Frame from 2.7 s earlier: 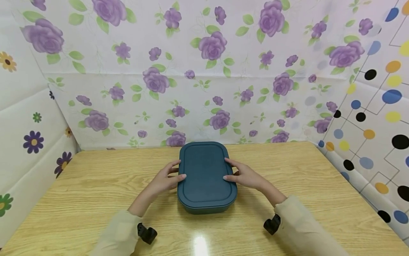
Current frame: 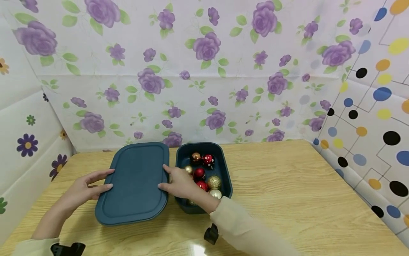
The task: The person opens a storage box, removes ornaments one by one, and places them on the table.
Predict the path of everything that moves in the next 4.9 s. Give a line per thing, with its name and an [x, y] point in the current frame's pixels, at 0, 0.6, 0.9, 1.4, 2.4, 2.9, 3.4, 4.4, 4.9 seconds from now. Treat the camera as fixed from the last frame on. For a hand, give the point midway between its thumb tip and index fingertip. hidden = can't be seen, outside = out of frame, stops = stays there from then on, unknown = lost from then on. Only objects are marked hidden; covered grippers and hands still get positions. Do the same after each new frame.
dark teal box lid: [135, 181] [126, 190] [125, 192] [128, 188] stops
shiny red ornament: [202, 186] [202, 186] [202, 186] [202, 186] [202, 186] [202, 186] [199, 187] [207, 175] [226, 160]
left hand: [114, 174] [107, 182] [107, 184] [110, 183] [152, 173] [175, 171] [180, 174] stops
right hand: [160, 172] [148, 183] [151, 193] [147, 193] [181, 171] [195, 179] [195, 185] [203, 174] [223, 158]

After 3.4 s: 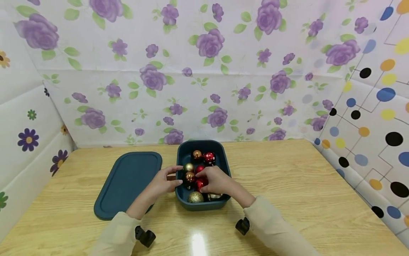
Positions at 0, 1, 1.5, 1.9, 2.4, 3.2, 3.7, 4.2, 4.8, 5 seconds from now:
shiny red ornament: [201, 185] [209, 173] [228, 158] [245, 158] [252, 160] [249, 161] [242, 165] stops
right hand: [196, 183] [204, 172] [225, 156] [243, 154] [249, 155] [251, 153] [238, 156] [212, 171] [192, 192] [191, 195]

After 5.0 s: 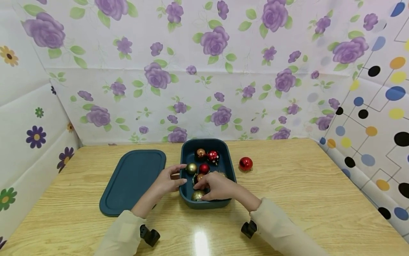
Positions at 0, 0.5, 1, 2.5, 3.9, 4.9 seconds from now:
gold glitter ornament: [199, 195] [198, 195] [207, 177] [268, 161] [263, 178] [263, 178]
right hand: [195, 193] [195, 193] [206, 173] [265, 156] [263, 156] [241, 160]

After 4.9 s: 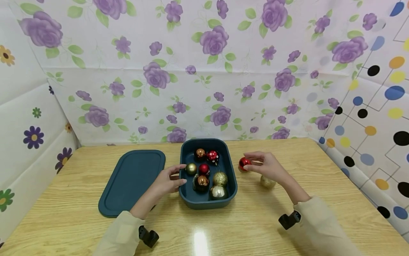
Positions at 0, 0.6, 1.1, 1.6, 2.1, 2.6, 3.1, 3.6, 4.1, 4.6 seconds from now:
shiny pale gold ornament: [218, 192] [218, 192] [218, 192] [216, 192] [216, 192] [218, 183] [230, 167] [254, 154] [267, 155] [270, 158]
right hand: [241, 160] [220, 175] [213, 186] [212, 190] [211, 190] [214, 180] [228, 163] [253, 150] [266, 150] [268, 152]

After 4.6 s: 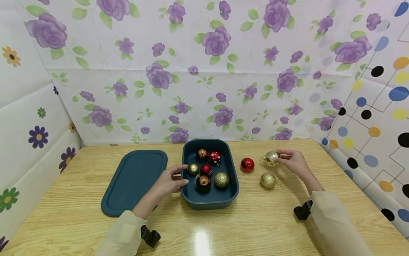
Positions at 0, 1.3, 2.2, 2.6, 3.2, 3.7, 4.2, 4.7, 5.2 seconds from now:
shiny pale gold ornament: [272, 159] [267, 168] stops
large copper ornament: [203, 183] [203, 183] [203, 183] [203, 183] [203, 182] [203, 182] [204, 179] [216, 168] [246, 159]
right hand: [270, 153] [271, 149] [227, 163] [208, 171] [200, 178] [200, 179] [201, 178] [216, 167] [245, 157]

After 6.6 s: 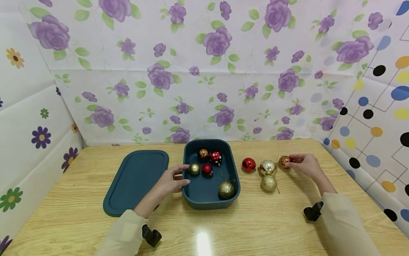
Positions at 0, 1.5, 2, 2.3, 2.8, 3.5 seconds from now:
right hand: [283, 158] [257, 153] [230, 169] [220, 180] [219, 188] [218, 186]

